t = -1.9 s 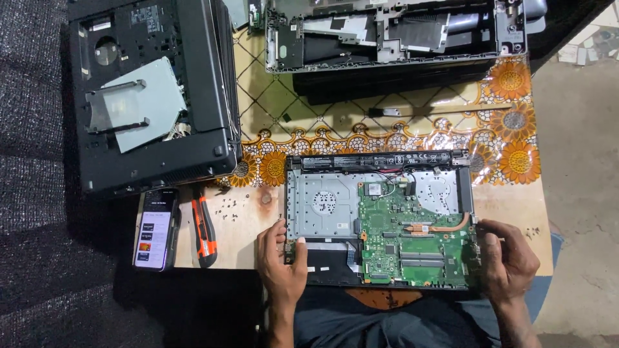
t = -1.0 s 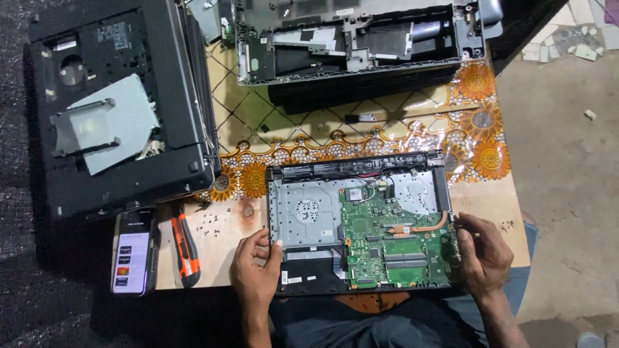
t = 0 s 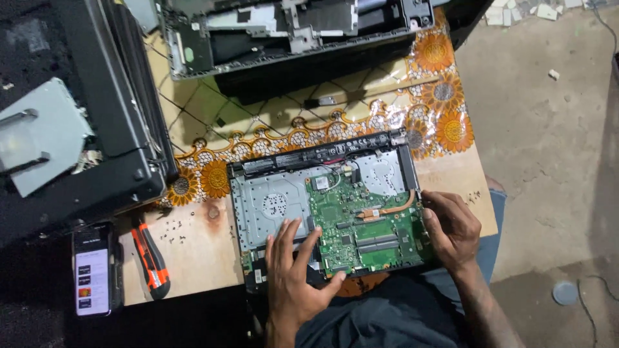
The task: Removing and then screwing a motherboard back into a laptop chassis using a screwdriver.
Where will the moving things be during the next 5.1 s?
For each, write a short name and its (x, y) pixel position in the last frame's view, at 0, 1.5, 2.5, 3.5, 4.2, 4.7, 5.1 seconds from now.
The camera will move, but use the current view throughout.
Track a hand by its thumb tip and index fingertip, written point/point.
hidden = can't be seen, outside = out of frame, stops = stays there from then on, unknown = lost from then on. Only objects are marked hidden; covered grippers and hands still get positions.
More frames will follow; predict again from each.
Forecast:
wooden-handled brush: (372, 92) (372, 92) (372, 92) (365, 100) (349, 113) (354, 116) (354, 116)
left hand: (341, 271)/(320, 229) (300, 219)/(279, 190) (297, 204)/(277, 183) stops
right hand: (426, 211)/(425, 193) (422, 211)/(421, 193) outside (416, 99)/(406, 99) (389, 117)/(390, 111) (462, 64)/(466, 58) outside

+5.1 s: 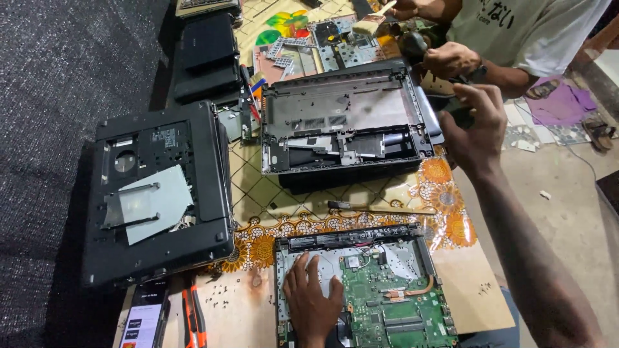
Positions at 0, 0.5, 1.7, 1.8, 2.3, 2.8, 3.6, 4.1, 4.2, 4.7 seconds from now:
long black-handled screwdriver: (418, 48) (439, 92) (517, 250) (524, 265) (499, 303) (488, 305) stops
left hand: (334, 278)/(317, 259) (333, 279)/(317, 258) (265, 291)/(262, 280) (252, 300)/(252, 289) (240, 312)/(240, 302) (231, 291)/(232, 282) (232, 286)/(235, 281) stops
right hand: (446, 112)/(457, 87) (429, 86)/(429, 79) unknown

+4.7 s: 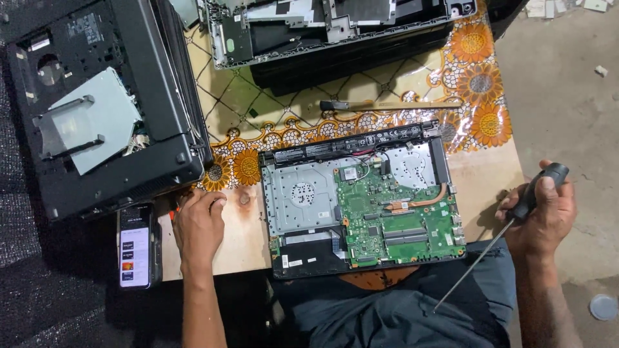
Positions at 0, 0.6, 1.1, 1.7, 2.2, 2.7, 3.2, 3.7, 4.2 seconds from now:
long black-handled screwdriver: (515, 218) (513, 219) (514, 219) (514, 220) (515, 220) (525, 221) (601, 233) outside outside
tiny screw: hidden hidden hidden hidden hidden hidden (391, 247) (420, 221) (422, 214)
left hand: (219, 203)/(224, 199) (220, 198)/(219, 192) (220, 201)/(227, 199) (224, 199)/(226, 193) (226, 200)/(229, 196) (241, 218)/(242, 203) (387, 247)/(397, 247) (416, 224)/(418, 216) (421, 219)/(424, 207)
right hand: (544, 178)/(542, 165) (542, 179)/(541, 166) (544, 179)/(542, 166) (545, 181)/(543, 167) (547, 182)/(543, 168) (566, 181)/(561, 164) outside outside outside

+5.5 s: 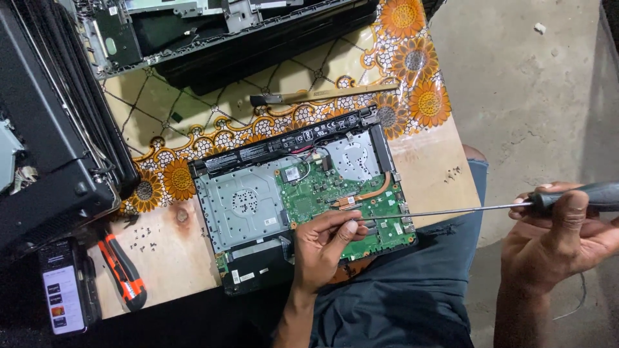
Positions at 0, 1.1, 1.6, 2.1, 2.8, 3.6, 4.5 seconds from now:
long black-handled screwdriver: (530, 204) (543, 207) (553, 217) (542, 224) (527, 274) (518, 259) (510, 251)
tiny screw: (360, 218) (349, 215) (361, 216) (357, 216) (364, 215) (379, 203) (377, 200)
left hand: (355, 225)/(360, 213) (341, 221)/(348, 211) (352, 218)/(357, 207) (358, 221)/(360, 206) (362, 223)/(360, 207) (378, 211)/(381, 198) (369, 214)/(368, 202)
right hand: (577, 196)/(605, 193) (593, 200)/(586, 203) (602, 212)/(582, 218) (584, 222)/(584, 221) (552, 274)/(558, 261) (525, 271)/(532, 245) (520, 259)/(530, 236)

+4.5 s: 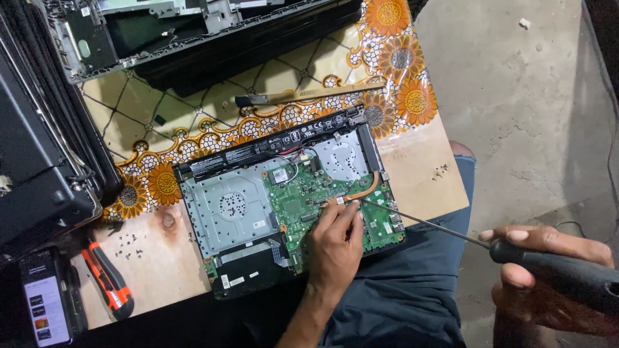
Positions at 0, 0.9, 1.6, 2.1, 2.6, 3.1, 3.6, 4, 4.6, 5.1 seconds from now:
long black-handled screwdriver: (495, 248) (530, 241) (558, 247) (515, 254) (474, 255) (469, 255) (465, 252) (459, 257) (459, 256) (389, 237)
left hand: (358, 214)/(356, 201) (360, 215)/(354, 199) (363, 216)/(362, 206) (359, 210)/(364, 201) (360, 203)/(364, 198) (361, 199)/(360, 189) (358, 200)/(354, 171) (350, 193)/(356, 170) (348, 192)/(349, 183) (351, 206)/(354, 194)
right hand: (505, 256)/(515, 233) (566, 246)/(560, 240) (609, 267)/(603, 244) (489, 261)/(482, 218) (441, 256)/(444, 217) (435, 257)/(443, 215) (439, 257)/(442, 215) (431, 262)/(436, 217) (430, 262)/(435, 218) (387, 247)/(364, 194)

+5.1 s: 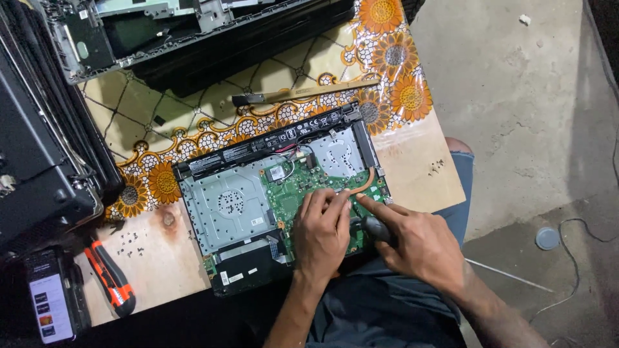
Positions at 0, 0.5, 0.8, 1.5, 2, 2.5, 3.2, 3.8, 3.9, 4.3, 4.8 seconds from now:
long black-handled screwdriver: (385, 233) (374, 230) (385, 230) (515, 260) (469, 246) (467, 242) (437, 239) (431, 250) (431, 253) (425, 276) (390, 262)
right hand: (383, 243)/(359, 191) (378, 242)/(357, 194) (385, 239)/(367, 195) (575, 285)/(567, 255) (504, 262)/(517, 243) (515, 259)/(543, 256) (457, 249)/(479, 287) (437, 265)/(462, 239) (436, 270)/(465, 242) (423, 286)/(455, 272) (456, 327)/(451, 260)

